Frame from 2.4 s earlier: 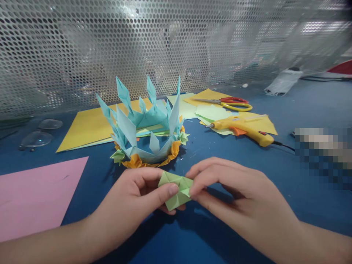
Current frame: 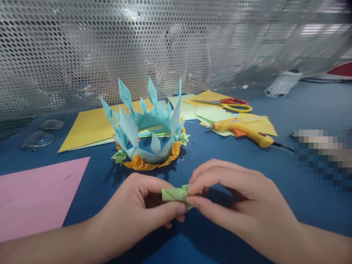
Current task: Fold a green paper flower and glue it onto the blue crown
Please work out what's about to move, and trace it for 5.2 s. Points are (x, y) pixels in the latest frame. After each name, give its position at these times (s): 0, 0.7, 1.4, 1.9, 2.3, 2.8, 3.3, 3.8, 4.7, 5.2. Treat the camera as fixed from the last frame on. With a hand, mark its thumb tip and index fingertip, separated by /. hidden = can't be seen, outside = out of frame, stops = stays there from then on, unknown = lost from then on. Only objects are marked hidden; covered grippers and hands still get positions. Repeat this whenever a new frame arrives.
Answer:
green folded paper piece: (179, 195) (182, 202) (183, 201) (185, 208) (184, 200) (187, 197) (182, 197) (185, 201) (186, 200) (182, 196)
left hand: (188, 212)/(191, 223) (192, 219)/(190, 224) (186, 210)/(190, 217) (183, 206)/(185, 221) (182, 192)/(159, 183) (182, 193)/(178, 201) (187, 230)/(179, 200) (187, 209)/(184, 216) (182, 208)/(176, 225) (181, 200)/(184, 203)
right hand: (191, 195)/(194, 205) (194, 199)/(178, 209) (195, 201)/(189, 213) (190, 210)/(193, 223) (186, 237)/(183, 204) (184, 230)/(182, 209) (193, 199)/(183, 209) (193, 203)/(191, 213) (193, 201)/(191, 184) (188, 197)/(182, 206)

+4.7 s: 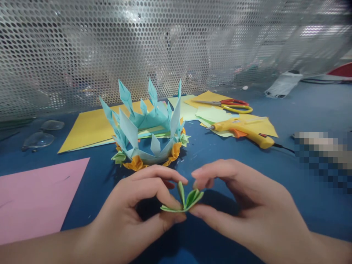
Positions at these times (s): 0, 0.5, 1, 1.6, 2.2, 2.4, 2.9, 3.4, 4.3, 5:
green folded paper piece: (185, 202) (181, 198) (184, 208) (187, 211) (187, 229) (183, 206) (182, 196) (182, 204) (181, 202) (182, 199)
left hand: (181, 211)/(176, 227) (181, 202)/(183, 205) (176, 206)/(186, 211) (167, 208)/(181, 219) (163, 213)/(185, 217) (170, 201)/(175, 221) (180, 201)/(188, 205) (186, 195)/(184, 215) (184, 202)/(176, 214) (184, 189)/(185, 173)
right hand: (193, 203)/(191, 186) (188, 199)/(181, 208) (199, 204)/(183, 196) (198, 209)/(187, 213) (195, 222)/(184, 234) (195, 207)/(190, 210) (200, 196)/(186, 207) (201, 197)/(188, 209) (186, 198)/(192, 198) (190, 211)/(173, 192)

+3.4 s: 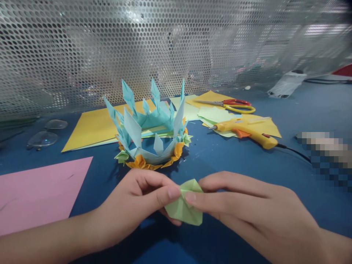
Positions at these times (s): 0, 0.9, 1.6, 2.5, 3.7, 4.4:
green folded paper piece: (186, 203) (185, 201) (186, 197) (184, 192) (180, 188) (183, 196)
left hand: (190, 194)/(189, 213) (187, 201)/(180, 212) (188, 188)/(188, 172) (188, 211)/(170, 193) (191, 209)/(174, 199) (194, 203)/(193, 208)
right hand: (205, 196)/(192, 208) (190, 197)/(196, 197) (193, 210)/(177, 191) (198, 196)/(193, 207) (192, 190)/(194, 196) (198, 191)/(202, 198)

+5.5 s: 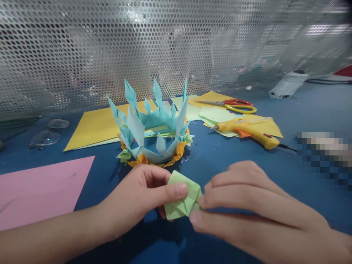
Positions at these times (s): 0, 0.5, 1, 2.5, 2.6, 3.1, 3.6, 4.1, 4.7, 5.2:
green folded paper piece: (183, 197) (183, 202) (183, 204) (187, 184) (187, 184) (190, 189) (187, 176) (187, 183) (188, 197) (190, 197)
left hand: (200, 199)/(189, 205) (203, 216)/(192, 215) (203, 213)/(187, 219) (187, 186)/(168, 185) (185, 186)/(173, 187) (181, 194)/(186, 202) (176, 194)/(201, 179) (189, 209)/(196, 186) (187, 197)/(200, 202) (191, 204)/(205, 203)

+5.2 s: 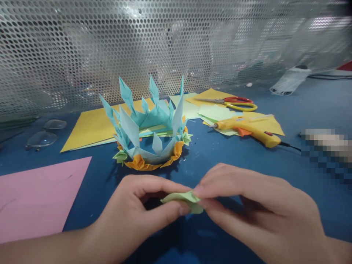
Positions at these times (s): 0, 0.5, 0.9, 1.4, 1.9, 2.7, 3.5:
green folded paper piece: (186, 200) (188, 210) (186, 213) (183, 218) (187, 218) (180, 194) (183, 190)
left hand: (188, 207)/(201, 207) (190, 209)/(196, 216) (186, 203)/(193, 220) (184, 217)/(188, 231) (188, 200)/(182, 234) (191, 194)/(179, 193) (192, 201)/(164, 194)
right hand: (201, 195)/(196, 202) (198, 203)/(184, 220) (191, 211)/(186, 211) (191, 205)/(190, 200) (194, 199)/(188, 194) (188, 210)/(186, 214) (190, 194)/(197, 206)

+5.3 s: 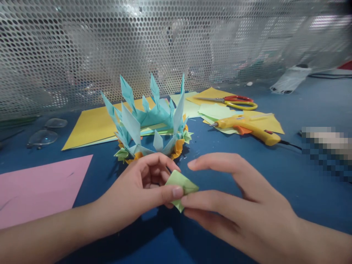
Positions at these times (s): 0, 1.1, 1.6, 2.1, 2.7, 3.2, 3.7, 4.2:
green folded paper piece: (181, 188) (180, 186) (184, 185) (183, 188) (181, 178) (186, 181) (190, 185) (187, 184)
left hand: (190, 198)/(178, 175) (193, 198)/(186, 172) (192, 198)/(194, 175) (177, 197)/(200, 178) (185, 193)/(178, 165) (180, 193)/(185, 173) (183, 194)/(192, 173) (182, 188)/(188, 165)

